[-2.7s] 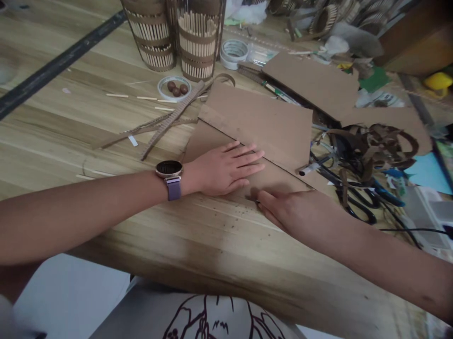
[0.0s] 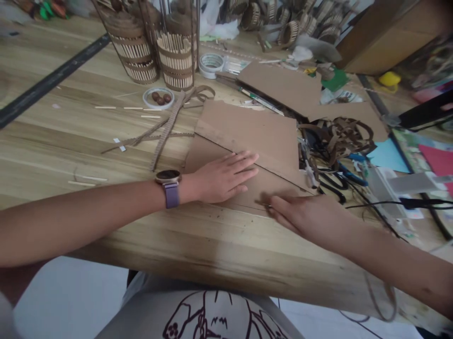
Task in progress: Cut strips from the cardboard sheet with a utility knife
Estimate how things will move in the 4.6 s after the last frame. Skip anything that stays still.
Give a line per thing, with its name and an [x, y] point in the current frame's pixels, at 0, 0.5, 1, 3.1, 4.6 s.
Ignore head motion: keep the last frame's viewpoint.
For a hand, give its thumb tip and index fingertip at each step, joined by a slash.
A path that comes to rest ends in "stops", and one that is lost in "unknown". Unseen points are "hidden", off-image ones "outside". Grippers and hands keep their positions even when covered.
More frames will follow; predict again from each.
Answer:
black and yellow utility knife: hidden [229, 202] [227, 200] [246, 204] [286, 213]
left hand: [245, 187]/[255, 170] [227, 180]/[238, 162] stops

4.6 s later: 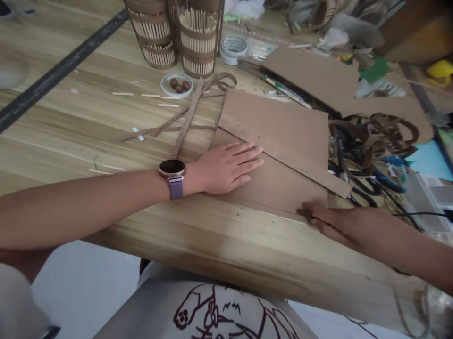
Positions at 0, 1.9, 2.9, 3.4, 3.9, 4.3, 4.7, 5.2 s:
black and yellow utility knife: [307, 216] [265, 207] [243, 199] [241, 198] [239, 197] [243, 199] [261, 203] [237, 196]
right hand: [315, 221]/[301, 215] [291, 213]/[270, 212] [252, 201]/[258, 207] unknown

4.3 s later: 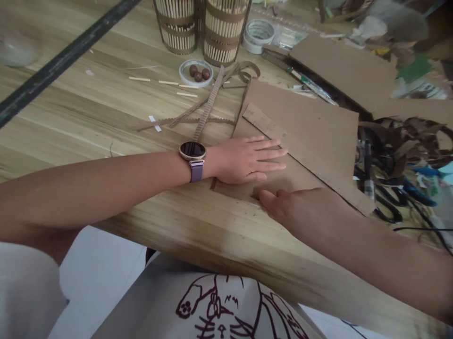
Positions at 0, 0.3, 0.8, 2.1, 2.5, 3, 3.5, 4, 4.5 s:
black and yellow utility knife: [258, 199] [276, 204] [252, 195] [238, 191] [234, 188] [250, 194] [240, 191] [229, 188] [228, 188]
left hand: [264, 176]/[284, 168] [265, 177]/[284, 166] [265, 173]/[283, 163] [265, 171]/[283, 160] [266, 174]/[283, 162] [265, 175]/[282, 163] [265, 167]/[280, 156] [264, 162]/[279, 156] [265, 163]/[280, 157]
right hand: [293, 206]/[278, 208] [313, 212]/[291, 214] [265, 198]/[267, 205] [264, 196]/[257, 200] [266, 193]/[252, 193] [286, 203]/[268, 205] unknown

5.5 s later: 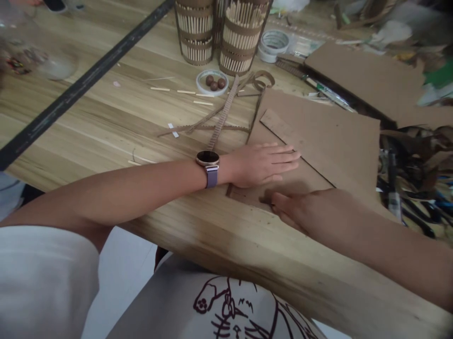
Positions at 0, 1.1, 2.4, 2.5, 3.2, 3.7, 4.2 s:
black and yellow utility knife: hidden [233, 192] [240, 191] [241, 191] [232, 191] [236, 192] [343, 164]

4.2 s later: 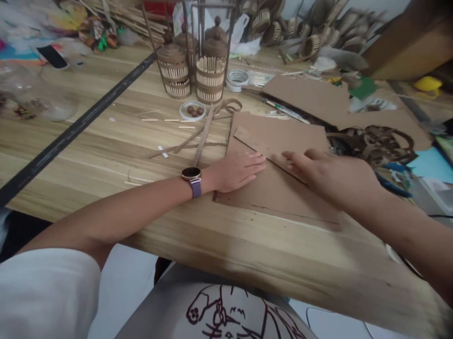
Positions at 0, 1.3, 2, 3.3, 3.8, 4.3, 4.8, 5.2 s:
brown cardboard sheet: [277, 168] [286, 173] [273, 171] [268, 178] [262, 182] [265, 180] [264, 180] [261, 178]
black and yellow utility knife: [287, 162] [326, 162] [326, 162] [326, 162] [326, 162] [289, 167] [394, 238] [450, 316]
left hand: [254, 176]/[265, 166] [238, 200]/[233, 183] [225, 196]/[215, 167] [203, 196]/[206, 198] [195, 213]/[203, 213] [188, 212]/[204, 206] [201, 212]/[205, 207] [224, 210]/[208, 216]
right hand: [294, 168]/[288, 160] [340, 227]/[325, 218] [330, 226]/[324, 195] [334, 230]/[303, 213] [311, 243]/[294, 222] [294, 174]/[288, 163] [370, 233]/[352, 243] [405, 298]/[376, 298]

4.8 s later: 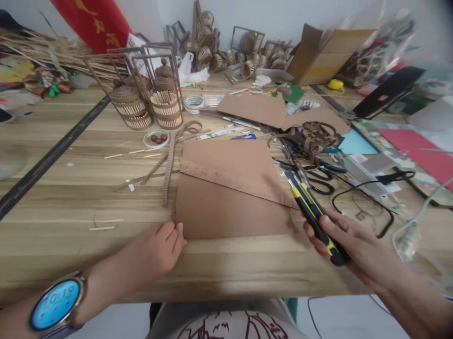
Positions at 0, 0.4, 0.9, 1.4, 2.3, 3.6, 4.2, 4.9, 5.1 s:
brown cardboard sheet: [232, 188] [230, 188] [236, 185] [238, 183] [244, 185] [234, 183] [234, 185] [237, 182] [237, 182]
black and yellow utility knife: [315, 217] [373, 267] [407, 282] [406, 281] hidden [337, 238] [338, 245] [337, 236] [336, 237]
left hand: [178, 238]/[182, 231] [200, 228]/[187, 240] [253, 258]/[269, 218] [253, 261]/[274, 220] [256, 257]/[273, 214] [251, 247]/[268, 230] [252, 241]/[269, 229] [261, 219]/[276, 214] [262, 219]/[276, 213]
right hand: [313, 214]/[309, 226] [357, 261]/[342, 269] [367, 270]/[357, 290] [366, 277]/[355, 292] unknown

